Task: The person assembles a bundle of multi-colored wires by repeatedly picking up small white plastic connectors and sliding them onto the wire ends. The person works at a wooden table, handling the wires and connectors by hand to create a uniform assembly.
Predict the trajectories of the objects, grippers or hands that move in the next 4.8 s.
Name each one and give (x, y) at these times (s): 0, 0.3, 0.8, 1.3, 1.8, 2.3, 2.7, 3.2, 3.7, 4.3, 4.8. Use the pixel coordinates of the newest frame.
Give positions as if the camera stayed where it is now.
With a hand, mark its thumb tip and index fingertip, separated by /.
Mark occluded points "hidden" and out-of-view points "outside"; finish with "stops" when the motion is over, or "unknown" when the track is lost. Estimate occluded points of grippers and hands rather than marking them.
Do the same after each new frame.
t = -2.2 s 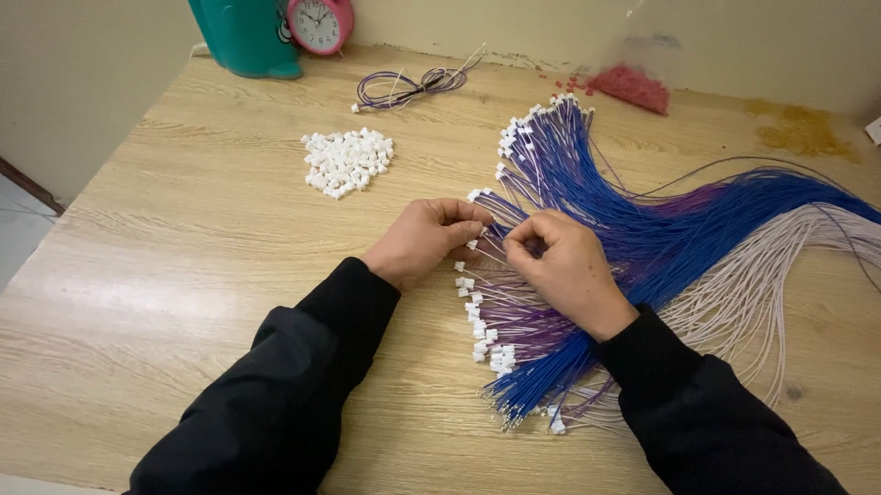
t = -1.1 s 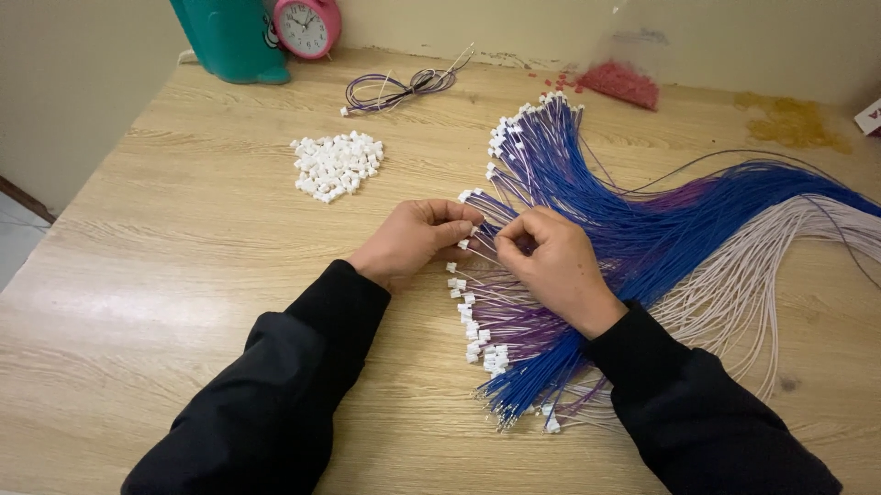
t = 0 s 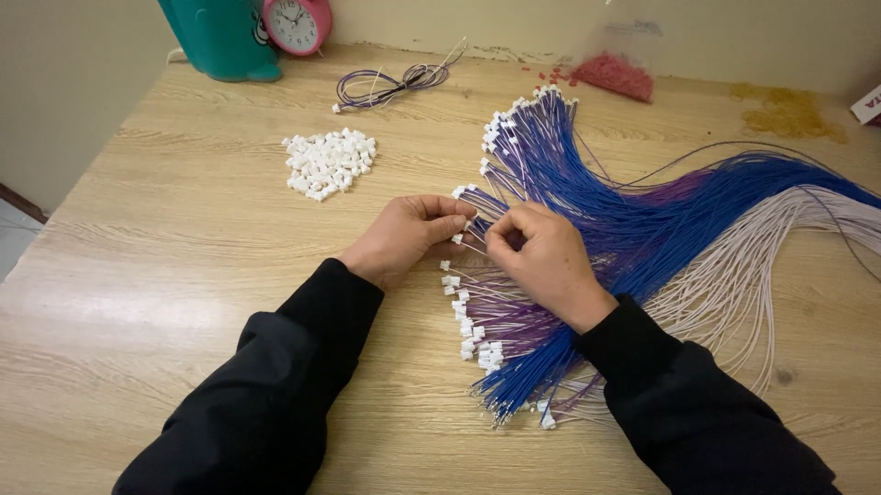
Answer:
white connector with wires: (468, 224) (469, 222) (468, 223) (500, 195) (477, 210) stops
single blue wire: (485, 234) (484, 232) (479, 231) (511, 205) hidden hidden hidden hidden hidden hidden hidden
single blue wire: hidden hidden hidden hidden hidden hidden (549, 364) (519, 250) (489, 235) (483, 236) (479, 236)
right hand: (489, 238)/(494, 243) (490, 236)/(493, 243) (482, 233)/(489, 241) (517, 211)/(519, 216) (511, 280)/(519, 269) (549, 381)/(548, 364) (549, 374)/(551, 366) (535, 253)/(517, 251) (494, 234)/(495, 235) (488, 236)/(492, 235) (483, 238)/(487, 237)

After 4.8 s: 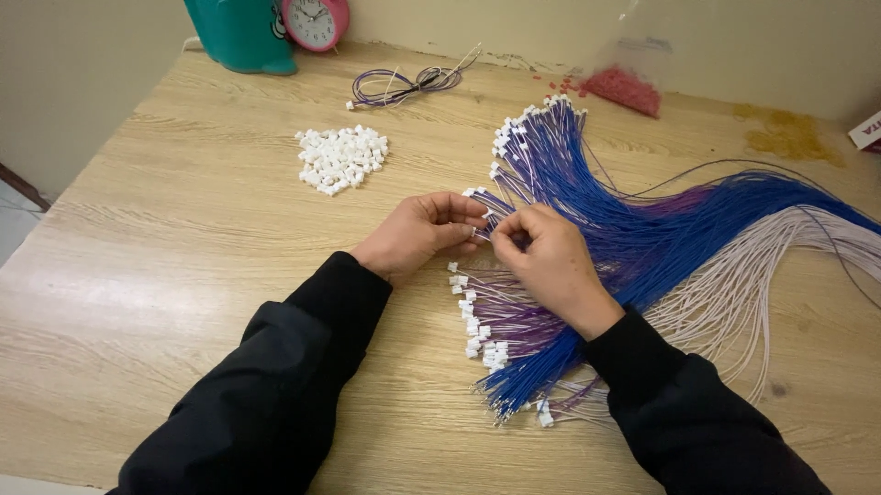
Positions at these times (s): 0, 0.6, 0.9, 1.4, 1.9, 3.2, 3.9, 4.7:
white connector with wires: (474, 231) (474, 233) (476, 233) (478, 233) (477, 230) (487, 210) hidden hidden
right hand: (494, 239)/(498, 238) (492, 240)/(496, 242) (491, 239)/(497, 242) (489, 240)/(494, 241) (489, 238)/(492, 241) (512, 247)/(521, 248) (559, 360)/(562, 351) (552, 357)/(568, 351)

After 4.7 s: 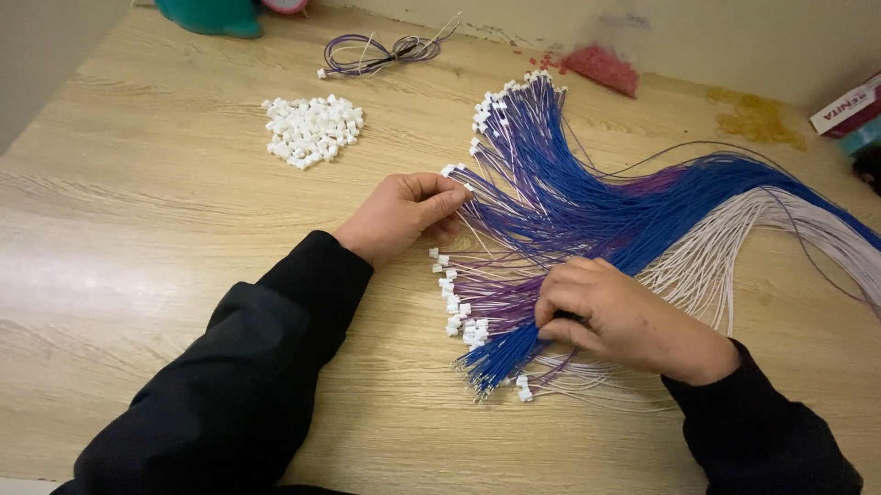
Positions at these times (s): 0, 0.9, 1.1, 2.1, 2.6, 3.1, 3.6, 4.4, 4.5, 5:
white connector with wires: (463, 205) (462, 202) (460, 202) (460, 199) (460, 201) (464, 196) (468, 182) stops
white connector with wires: (435, 253) (435, 253) (435, 253) (435, 253) (435, 253) (435, 253) (436, 242) (466, 206) stops
single blue wire: (538, 329) (489, 203) (482, 203) (479, 202) (472, 205) (475, 203) hidden hidden hidden hidden
right hand: (532, 335)/(548, 329) (497, 208)/(493, 209) (489, 208)/(488, 205) (484, 206)/(487, 206) (476, 210)/(478, 210) (480, 214)/(472, 210) (476, 252)/(483, 250) (499, 240)/(504, 237) (519, 298)/(526, 294) (522, 323)/(529, 319)

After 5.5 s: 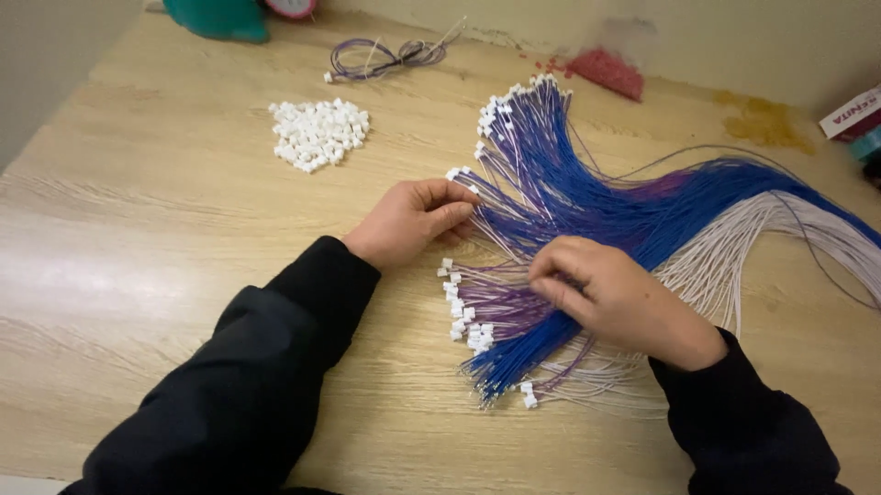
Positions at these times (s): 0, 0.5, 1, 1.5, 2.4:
single blue wire: (530, 283) (493, 216) stops
right hand: (534, 285)/(537, 291) (503, 222)/(498, 221) (495, 220)/(495, 217) stops

